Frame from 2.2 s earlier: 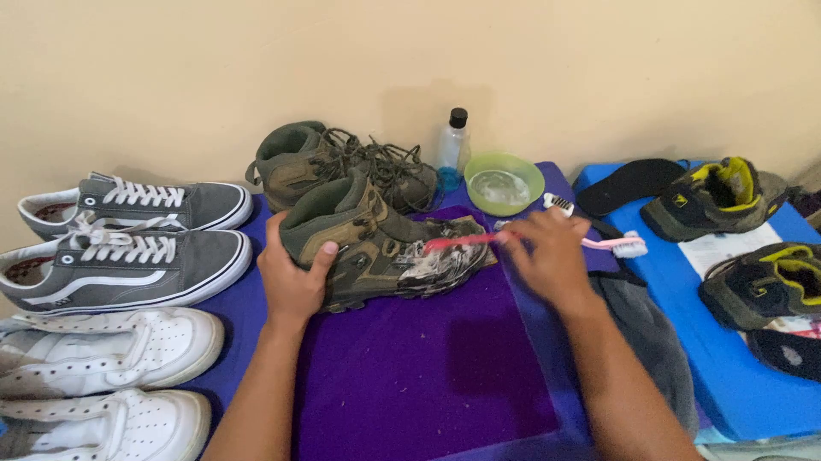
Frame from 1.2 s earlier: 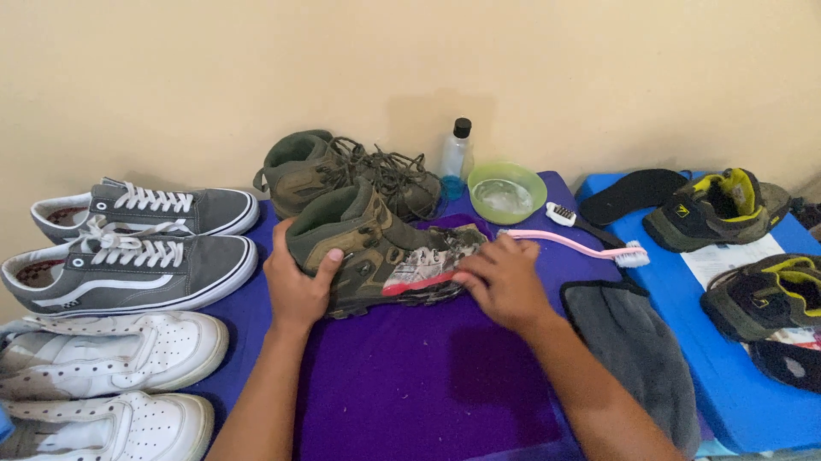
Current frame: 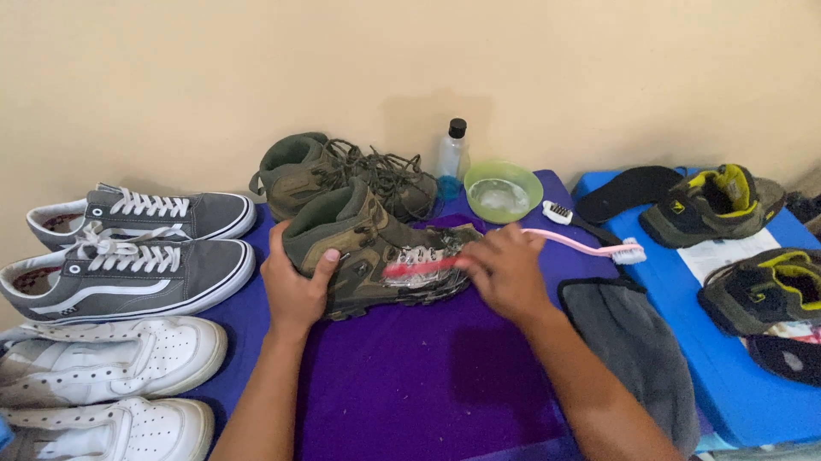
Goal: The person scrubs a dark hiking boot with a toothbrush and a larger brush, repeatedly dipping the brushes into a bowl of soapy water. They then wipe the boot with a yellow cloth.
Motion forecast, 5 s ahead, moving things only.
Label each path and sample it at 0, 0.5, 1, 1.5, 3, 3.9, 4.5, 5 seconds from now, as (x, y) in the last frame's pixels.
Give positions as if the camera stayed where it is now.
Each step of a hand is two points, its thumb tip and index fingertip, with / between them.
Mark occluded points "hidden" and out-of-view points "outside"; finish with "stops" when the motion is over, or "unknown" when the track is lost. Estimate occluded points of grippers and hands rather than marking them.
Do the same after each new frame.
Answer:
red toothbrush: (437, 265) (449, 250) (451, 256) (438, 268) (432, 261) (427, 264) (467, 268) (474, 268)
right hand: (457, 259)/(462, 255) (468, 248)/(476, 246) (469, 254)/(475, 254) (457, 263)/(460, 260) (453, 260)/(459, 258) (451, 262)/(456, 254) (482, 255)/(505, 265) (486, 260)/(510, 267)

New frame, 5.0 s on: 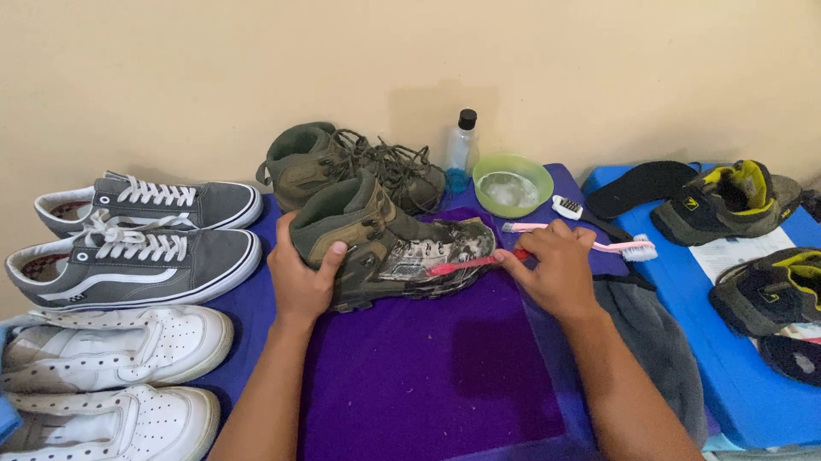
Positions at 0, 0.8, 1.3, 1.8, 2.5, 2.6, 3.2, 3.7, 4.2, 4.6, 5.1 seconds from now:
red toothbrush: (481, 261) (426, 272) (423, 276) (433, 274) (462, 257) (461, 263) (466, 274) (454, 269) (458, 267) (479, 276) (487, 265)
right hand: (494, 253)/(519, 261) (440, 268)/(460, 260) (437, 271)/(458, 266) (445, 270)/(468, 268) (478, 248)/(499, 254) (473, 256)/(497, 262) (472, 263)/(495, 269) (469, 261)/(495, 262) (472, 256)/(499, 260) (493, 264)/(517, 266) (499, 254)/(519, 262)

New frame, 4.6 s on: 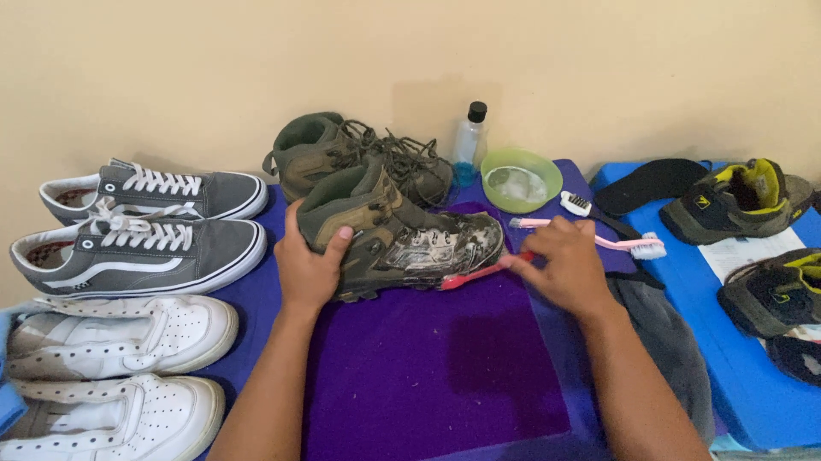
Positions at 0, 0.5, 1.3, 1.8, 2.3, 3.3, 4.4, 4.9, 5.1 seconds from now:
unlaced olive hiking boot: (390, 238) (386, 235) (376, 244) (395, 276) (404, 268) (406, 267) (408, 268) (391, 281) (384, 278)
red toothbrush: (488, 270) (500, 260) (520, 307) (534, 338) (526, 332) stops
wooden scrub brush: hidden (497, 242) (497, 242) (497, 242) (491, 242) (498, 174) (541, 148) (391, 233) (398, 236)
left hand: (347, 223)/(311, 200) (344, 224)/(305, 204) (312, 227)/(293, 203) (334, 251)/(322, 208) (339, 239)/(325, 195) (376, 246)/(350, 234) (390, 226)/(364, 208) (366, 200)/(360, 228) (374, 199)/(369, 233)
right hand: (500, 258)/(525, 260) (507, 248)/(526, 257) (520, 314)/(506, 296) (525, 332)/(504, 315) (485, 266)/(508, 238) (498, 185)/(497, 160) (530, 145)/(556, 124) (381, 259)/(399, 209) (392, 259)/(411, 217)

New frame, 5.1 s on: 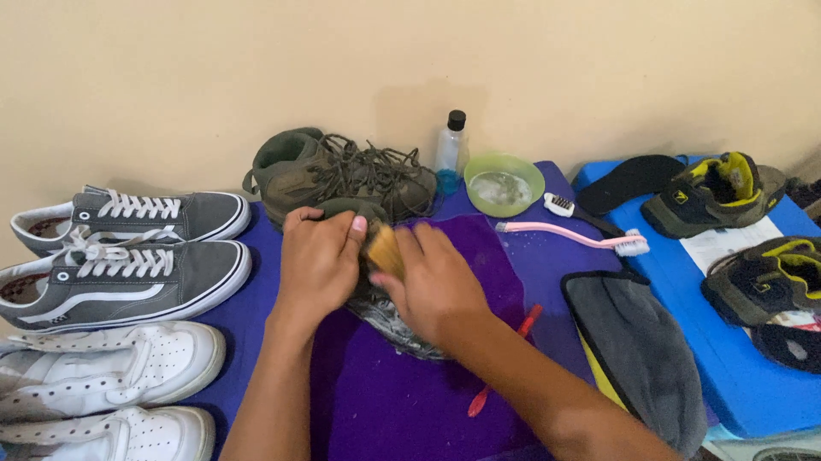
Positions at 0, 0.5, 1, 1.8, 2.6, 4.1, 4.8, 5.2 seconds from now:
unlaced olive hiking boot: (372, 295) (394, 290) (373, 295) (380, 297) (381, 299) (395, 291) stops
wooden scrub brush: (384, 252) (430, 225) (395, 260) (398, 240) (386, 241) (372, 258) (373, 255) (378, 250)
left hand: (358, 216)/(354, 249) (367, 214)/(354, 258) (370, 204)/(366, 239) (368, 207)/(361, 251) (367, 217)/(364, 252) (338, 196)/(352, 271) (341, 199)/(352, 273) (340, 197)/(358, 268)
right hand: (380, 275)/(396, 231) (425, 250)/(419, 192) (371, 271)/(381, 235) (376, 271)/(439, 190) (368, 285)/(420, 193) (353, 309)/(398, 201) stops

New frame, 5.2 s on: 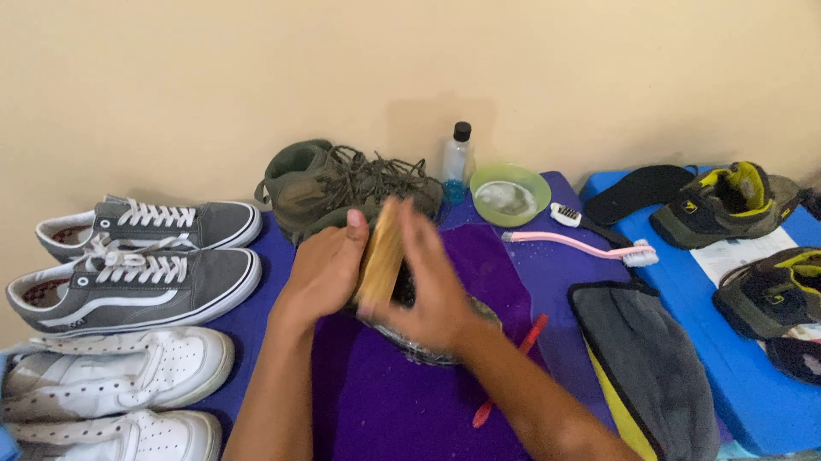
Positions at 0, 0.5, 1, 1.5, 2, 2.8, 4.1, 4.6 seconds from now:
wooden scrub brush: (381, 256) (372, 268) (391, 240) (398, 237) (461, 231) (418, 274) (416, 282) (425, 280)
left hand: (345, 204)/(363, 274) (351, 205)/(361, 273) (354, 207)/(361, 276) (351, 207)/(359, 278) (369, 243)/(363, 269) (376, 251)/(359, 267) stops
right hand: (361, 311)/(405, 206) (355, 323)/(391, 218) (373, 284)/(419, 192) (379, 279)/(433, 193) (464, 253)/(482, 196) (402, 312)/(421, 225) (402, 300)/(409, 243) (407, 299)/(410, 243)

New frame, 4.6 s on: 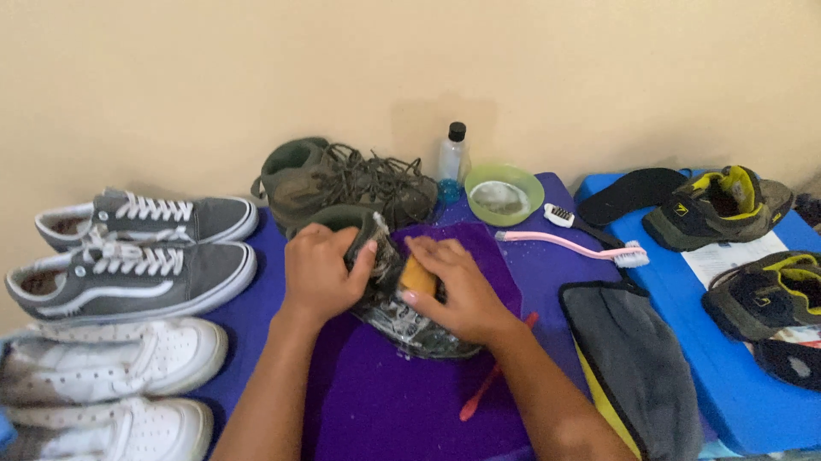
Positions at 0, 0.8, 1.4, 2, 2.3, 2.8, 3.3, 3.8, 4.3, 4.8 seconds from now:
unlaced olive hiking boot: (387, 287) (388, 286) (391, 285) (400, 284) (401, 285) (406, 287) (383, 328) (410, 305) (388, 300) (385, 300)
wooden scrub brush: (418, 277) (426, 277) (429, 278) (449, 251) (470, 231) (455, 241) (458, 235) (464, 230) (478, 217) (425, 261)
left hand: (373, 243)/(351, 264) (372, 240)/(348, 265) (370, 238)/(349, 267) (370, 238)/(345, 267) (367, 239)/(353, 262) (364, 241)/(367, 243) (361, 244)/(374, 237) (400, 249)/(393, 240) (350, 248)/(330, 243) (360, 235)/(322, 250)
right hand: (399, 295)/(403, 240) (407, 292)/(405, 246) (421, 316)/(420, 237) (432, 277)/(449, 212) (484, 225)/(465, 202) (477, 231)/(441, 215) (482, 227)/(450, 209) (484, 225)/(462, 205) (491, 231)/(487, 180) (412, 293)/(427, 223)

